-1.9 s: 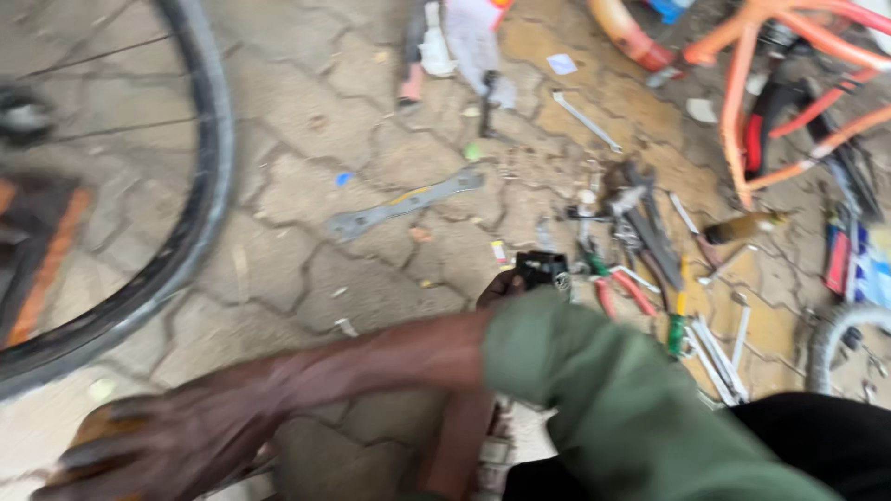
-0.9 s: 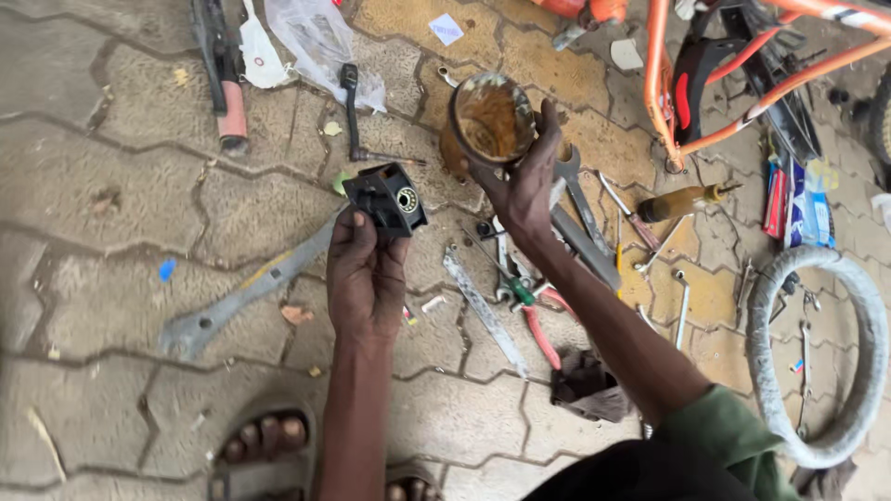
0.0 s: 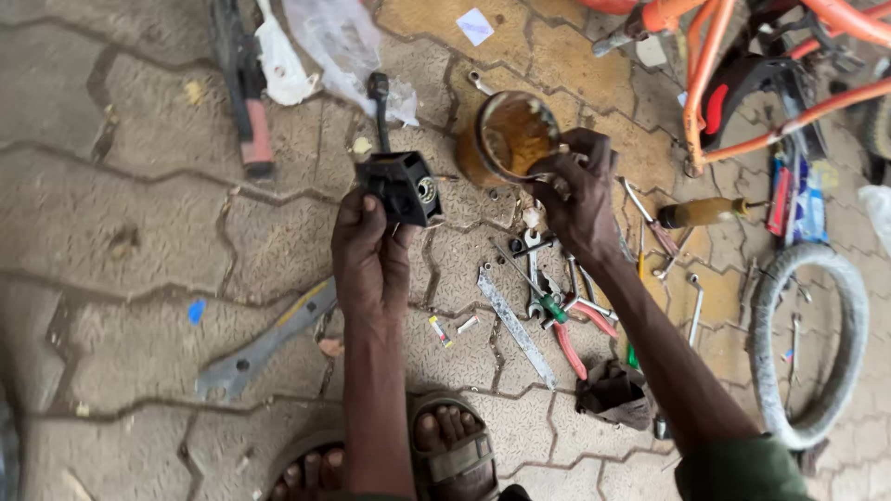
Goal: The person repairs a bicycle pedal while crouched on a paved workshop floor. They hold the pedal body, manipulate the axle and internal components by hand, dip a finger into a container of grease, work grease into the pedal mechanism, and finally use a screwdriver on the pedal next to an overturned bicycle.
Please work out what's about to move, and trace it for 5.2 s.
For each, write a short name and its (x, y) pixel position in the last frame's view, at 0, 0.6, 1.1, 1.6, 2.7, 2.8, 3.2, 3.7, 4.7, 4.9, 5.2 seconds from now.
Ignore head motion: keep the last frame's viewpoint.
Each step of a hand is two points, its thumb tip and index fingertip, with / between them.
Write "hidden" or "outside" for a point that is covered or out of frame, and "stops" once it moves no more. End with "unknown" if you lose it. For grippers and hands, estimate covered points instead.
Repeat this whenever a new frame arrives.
black plastic bicycle pedal: (400, 189) (438, 174) (451, 175) (458, 181) (395, 203) (395, 204) (402, 207) (433, 194) (439, 205) stops
left hand: (370, 203)/(372, 189) (412, 189)/(415, 174) (423, 189)/(430, 175) (418, 189)/(424, 183) (361, 182)/(367, 191) (365, 185)/(369, 196) (372, 191)/(376, 199) (406, 177)/(414, 190) (409, 185)/(413, 197) (411, 187)/(416, 200) (413, 187)/(420, 198)
right hand: (534, 189)/(539, 170) (454, 279)/(495, 179) (461, 290)/(482, 209) (465, 267)/(495, 201) (569, 129)/(545, 119) (556, 130)/(535, 125) (546, 149)/(547, 135) (540, 247)/(566, 189) (517, 256)/(516, 207) (511, 284)/(511, 213) (493, 271)/(492, 202)

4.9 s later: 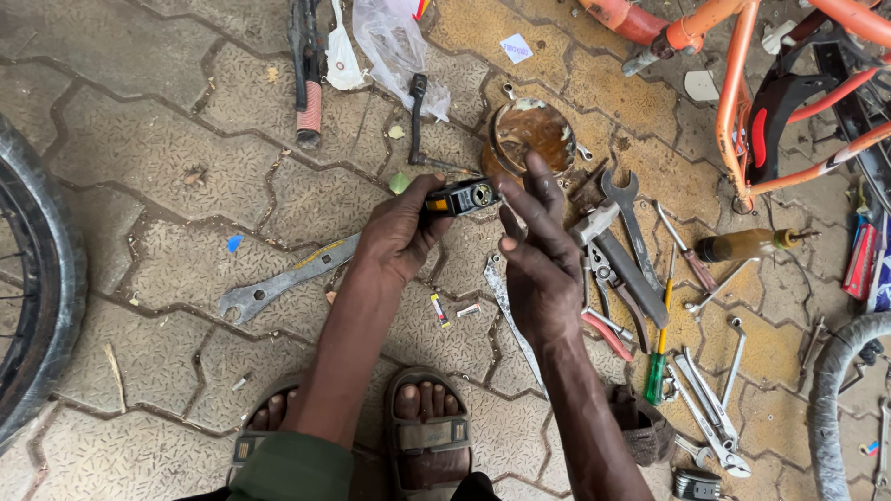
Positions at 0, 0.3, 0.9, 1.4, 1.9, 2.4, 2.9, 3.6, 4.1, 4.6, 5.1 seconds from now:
right hand: (503, 258)/(505, 186) (493, 253)/(494, 181) (538, 217)/(485, 193) (527, 236)/(492, 202) (510, 234)/(490, 204) (495, 255)/(511, 189) (498, 240)/(505, 176) (468, 241)/(492, 193) (476, 249)/(488, 206) (531, 227)/(498, 208) (479, 231)/(524, 186)

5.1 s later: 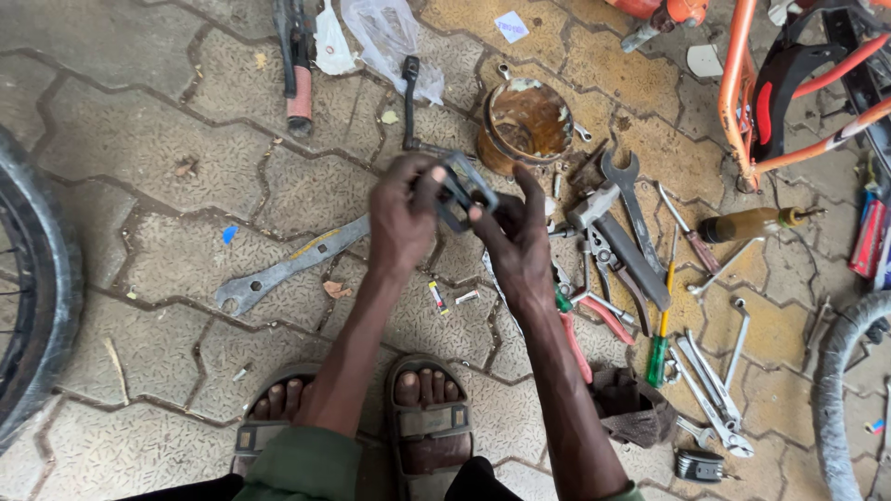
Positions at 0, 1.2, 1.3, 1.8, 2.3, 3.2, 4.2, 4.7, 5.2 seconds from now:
black plastic bicycle pedal: (458, 191) (482, 238) (482, 235) (479, 236) (448, 190) (430, 193) (421, 192) (424, 193) (427, 197)
left hand: (437, 172)/(443, 178) (476, 239)/(464, 214) (477, 240)/(464, 198) (468, 251)/(472, 216) (426, 188)/(432, 188) (390, 159)/(436, 180) (385, 159)/(425, 183) (390, 161)/(428, 185) (393, 166)/(428, 187)
right hand: (476, 217)/(522, 170) (500, 264)/(525, 206) (501, 259)/(519, 208) (516, 261)/(555, 222) (502, 249)/(539, 208) (532, 193)/(565, 145) (531, 184)/(548, 150) (581, 154)/(564, 132) (560, 153)/(517, 144)

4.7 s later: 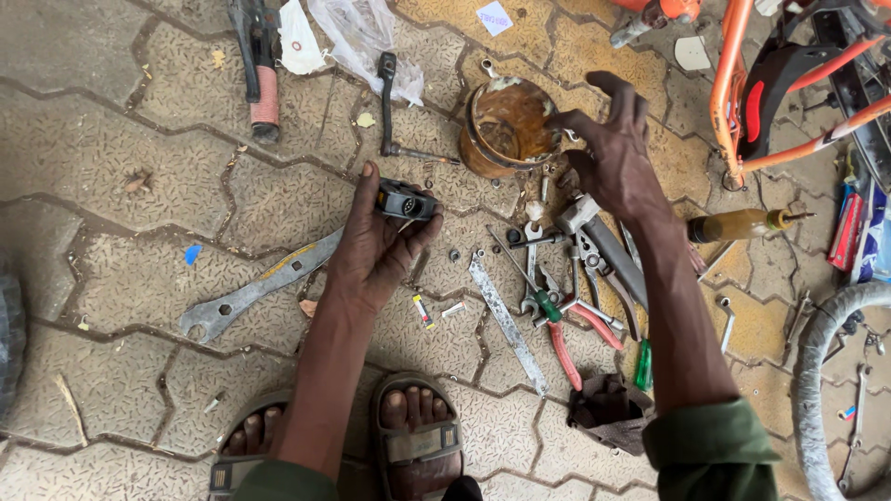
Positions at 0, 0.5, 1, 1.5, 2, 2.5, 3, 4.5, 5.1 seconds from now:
black plastic bicycle pedal: (405, 202) (408, 205) (416, 205) (401, 177) (409, 176) (414, 179) (406, 184) (436, 198) (391, 202)
left hand: (367, 169)/(409, 192) (371, 173)/(410, 193) (377, 172)/(415, 193) (352, 152)/(410, 164) (355, 153)/(415, 156) (359, 159)/(432, 157) (352, 161)/(422, 170) (413, 186)/(431, 180) (339, 166)/(399, 177)
right hand: (568, 155)/(551, 132) (546, 153)/(502, 144) (547, 156)/(504, 144) (531, 210)/(535, 117) (431, 271)/(427, 187) (424, 259)/(423, 191) (430, 249)/(410, 203) (545, 206)/(586, 158) (553, 100)/(495, 112)

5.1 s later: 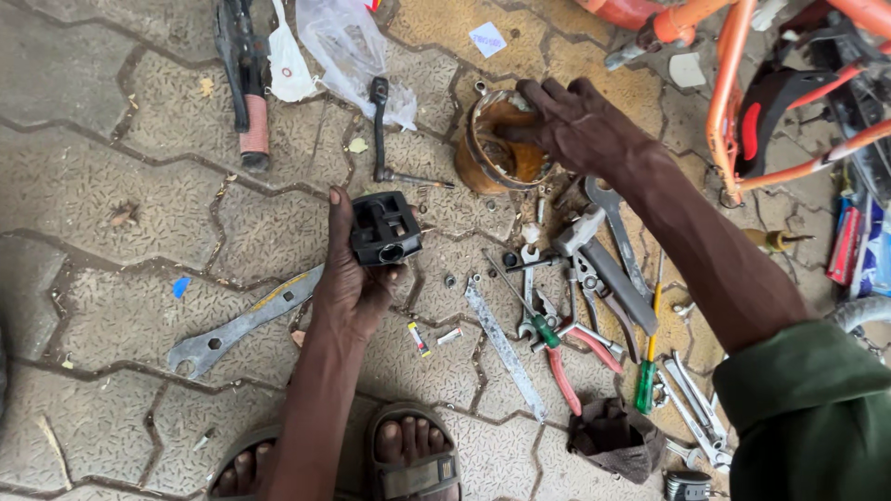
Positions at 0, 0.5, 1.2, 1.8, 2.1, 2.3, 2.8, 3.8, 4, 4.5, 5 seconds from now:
black plastic bicycle pedal: (384, 228) (385, 223) (417, 207) (415, 213) (416, 216) (410, 215) (365, 204) (349, 204) (367, 209) (343, 203) (342, 208)
left hand: (331, 194)/(392, 202) (333, 189)/(377, 199) (360, 192)/(405, 189) (357, 201)/(418, 189) (359, 205)/(420, 195) (357, 201)/(414, 193) (301, 186)/(356, 182) (293, 190)/(349, 189) (314, 191)/(366, 196) (286, 190)/(340, 190) (287, 196)/(340, 191)
right hand: (548, 121)/(489, 132) (564, 160)/(515, 114) (452, 322)/(432, 227) (402, 290)/(429, 236) (405, 289)/(428, 241) (447, 267)/(449, 235) (517, 281)/(496, 241) (491, 306)/(456, 273) (490, 311)/(479, 278) (475, 253)/(471, 207) (484, 262)/(500, 219)

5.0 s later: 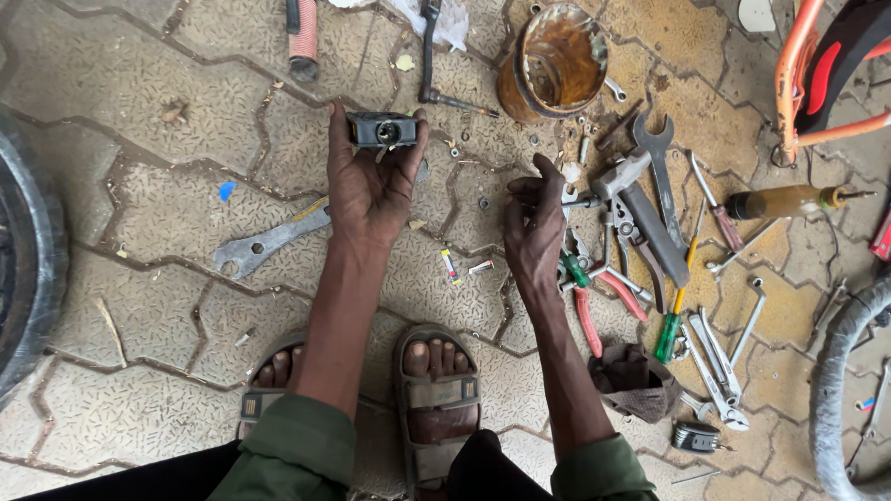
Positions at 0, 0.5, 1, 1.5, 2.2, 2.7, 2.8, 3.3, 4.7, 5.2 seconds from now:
black plastic bicycle pedal: (383, 131) (388, 134) (413, 130) (410, 123) (379, 111) (422, 116) (420, 116) (450, 127) (470, 129) (469, 135)
left hand: (330, 112)/(382, 114) (337, 114)/(390, 115) (364, 116)/(417, 115) (358, 102)/(435, 99) (328, 99)/(394, 86) (363, 104)/(442, 94) (363, 103)/(446, 93) (390, 109)/(451, 103) (413, 113)/(481, 107) (415, 115)/(476, 114)
right hand: (518, 202)/(540, 157) (499, 177)/(513, 137) (501, 191)/(536, 153) (510, 187)/(552, 157) (581, 190)/(633, 143) (459, 180)/(535, 102) (453, 180)/(530, 100) (501, 164)/(588, 109) (501, 199)/(486, 142) (498, 199)/(480, 159)

